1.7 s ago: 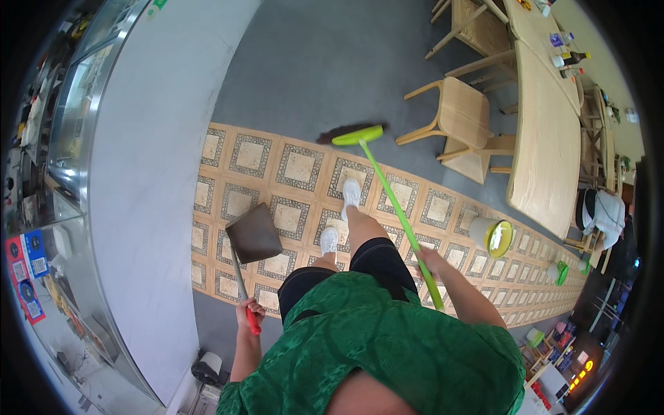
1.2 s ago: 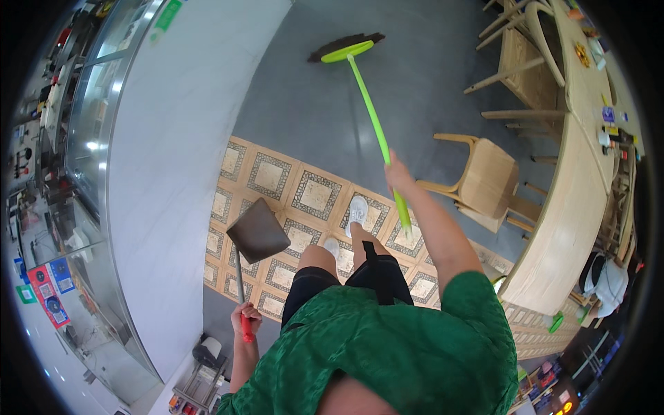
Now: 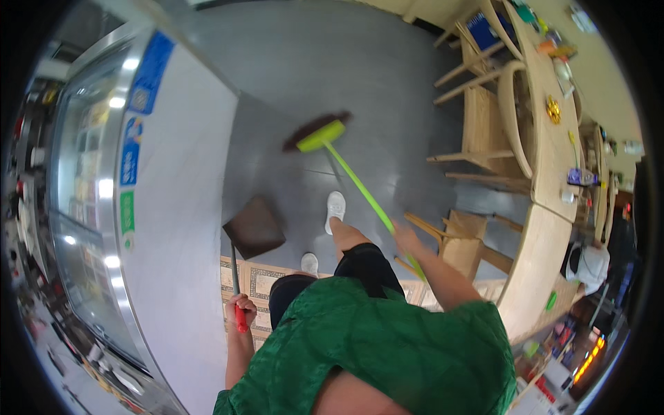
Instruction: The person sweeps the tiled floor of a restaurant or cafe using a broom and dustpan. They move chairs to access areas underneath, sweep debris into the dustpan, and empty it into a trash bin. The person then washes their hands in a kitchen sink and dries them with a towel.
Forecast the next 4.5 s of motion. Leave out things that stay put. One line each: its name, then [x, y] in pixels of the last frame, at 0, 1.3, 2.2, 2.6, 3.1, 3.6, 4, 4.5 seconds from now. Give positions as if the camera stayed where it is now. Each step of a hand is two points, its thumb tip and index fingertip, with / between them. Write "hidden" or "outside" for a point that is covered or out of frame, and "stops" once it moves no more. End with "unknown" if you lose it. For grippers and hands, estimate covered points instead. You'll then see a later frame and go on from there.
green broom: [353, 178] [320, 43] [296, 17] [225, 9] [274, 24] outside outside outside
dustpan with red grip: [253, 230] [251, 118] [250, 75] [258, 95] [261, 105] [255, 57] [253, 30] [232, 33]
left hand: [240, 293]/[236, 299] [232, 166]/[229, 169] [262, 108]/[262, 108] [283, 126]/[286, 127] [278, 141]/[281, 142] [255, 94]/[260, 90] [252, 54]/[257, 52] [250, 42]/[253, 40]
right hand: [395, 232]/[392, 221] [382, 75]/[377, 72] [347, 12]/[340, 10] [252, 8]/[251, 10] [321, 14]/[315, 15] outside outside outside

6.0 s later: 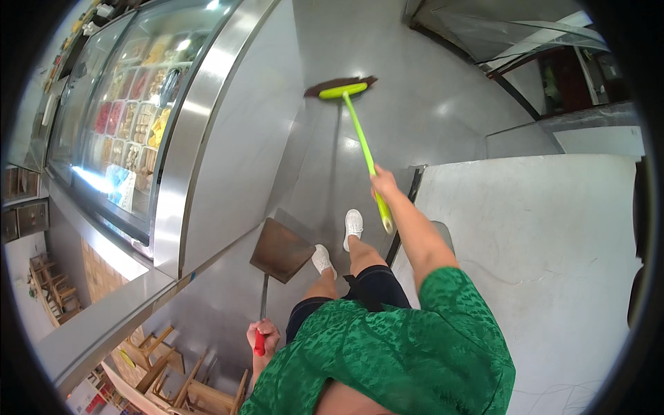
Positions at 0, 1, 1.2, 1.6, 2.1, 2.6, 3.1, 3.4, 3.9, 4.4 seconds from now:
green broom: [362, 140] [413, 86] [426, 106] [392, 34] [357, 4] [394, 2] outside outside outside outside
dustpan with red grip: [281, 252] [356, 101] [367, 65] [362, 31] [337, 11] outside outside outside outside hidden
left hand: [259, 321]/[262, 320] [334, 138]/[339, 139] [349, 92]/[353, 93] [345, 48]/[348, 49] [335, 12]/[336, 14] outside outside outside outside outside
right hand: [374, 176]/[376, 166] [447, 129]/[445, 117] [458, 145]/[456, 136] [420, 52]/[419, 49] [380, 5]/[377, 7] [427, 4]/[424, 6] outside outside outside [412, 11]/[409, 14]

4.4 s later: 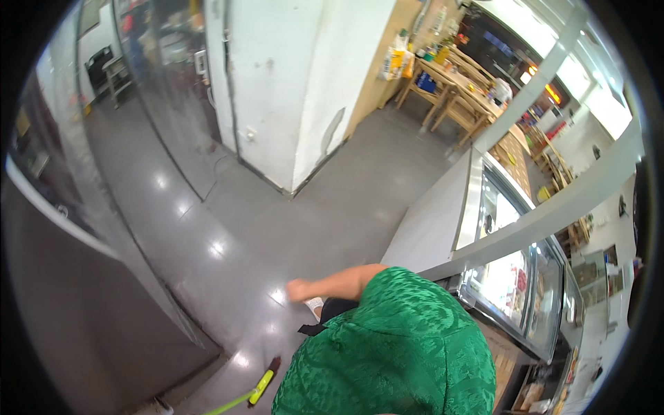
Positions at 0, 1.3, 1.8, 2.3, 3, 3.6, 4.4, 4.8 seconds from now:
left hand: [189, 408]/[187, 411] [227, 224]/[223, 223] [324, 180]/[323, 181] [334, 136]/[330, 138] [399, 119]/[397, 120] [456, 97]/[456, 99] [450, 81]/[449, 81] [446, 70]/[441, 65]
right hand: [293, 297]/[295, 297] [281, 169]/[278, 173] [481, 100]/[472, 93] [496, 74]/[496, 68] [465, 89]/[463, 87] [492, 104]/[493, 104] [498, 91]/[500, 91] [495, 99]/[496, 99]

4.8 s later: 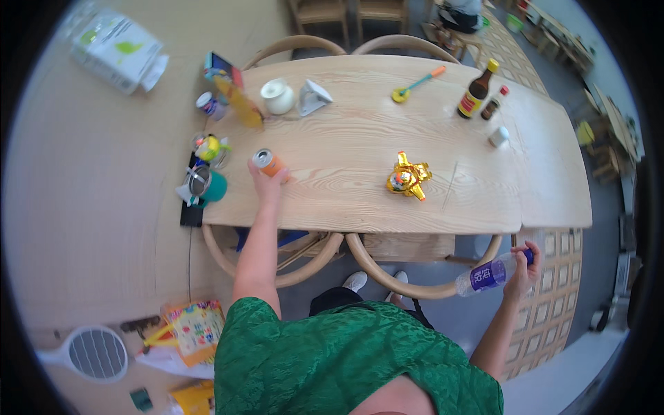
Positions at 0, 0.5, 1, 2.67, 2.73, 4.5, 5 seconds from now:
plastic water bottle with purple label: [492, 274] [454, 360] [415, 411] outside outside outside outside
orange drink can: [270, 164] [369, 182] [348, 173] hidden hidden hidden hidden
left hand: [285, 170]/[259, 159] [380, 194]/[376, 165] [358, 177]/[346, 156] outside outside unknown
right hand: [521, 253]/[526, 242] [486, 355]/[495, 349] [442, 412]/[449, 411] outside outside outside unknown

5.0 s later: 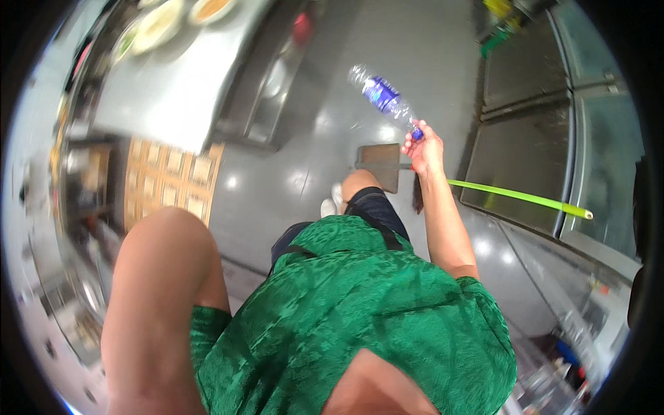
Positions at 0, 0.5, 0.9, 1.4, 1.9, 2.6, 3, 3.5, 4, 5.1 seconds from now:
plastic water bottle with purple label: [384, 99] [408, 29] [460, 7] [459, 15] outside outside outside outside hidden hidden
right hand: [421, 123]/[415, 124] [423, 42]/[418, 43] [472, 22]/[467, 21] [468, 18]/[465, 19] outside outside outside outside unknown

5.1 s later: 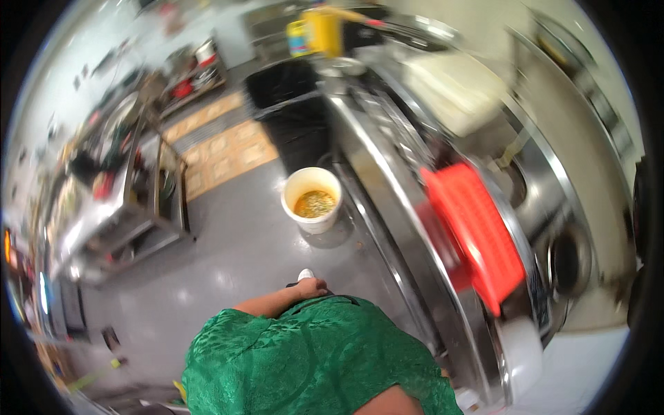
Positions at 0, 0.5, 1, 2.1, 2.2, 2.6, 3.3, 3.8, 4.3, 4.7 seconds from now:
small white cloth: hidden hidden hidden [296, 9] [296, 9] [296, 9] [296, 9] [298, 10] [289, 12] [284, 19]
left hand: [325, 293]/[326, 288] [231, 284]/[230, 286] [201, 258]/[203, 263] [183, 144]/[183, 146] [181, 141]/[181, 143] [196, 98]/[196, 100] [258, 22]/[259, 22] [298, 15]/[299, 16] [289, 19]/[289, 19] [288, 25]/[288, 24]
right hand: [412, 350]/[412, 351] [334, 224]/[334, 221] [268, 179]/[271, 180] [226, 104]/[227, 105] [218, 92]/[217, 93] [232, 70]/[234, 72] [255, 30]/[257, 30] [275, 32]/[277, 32] [317, 21]/[321, 18] [324, 19]/[331, 15]

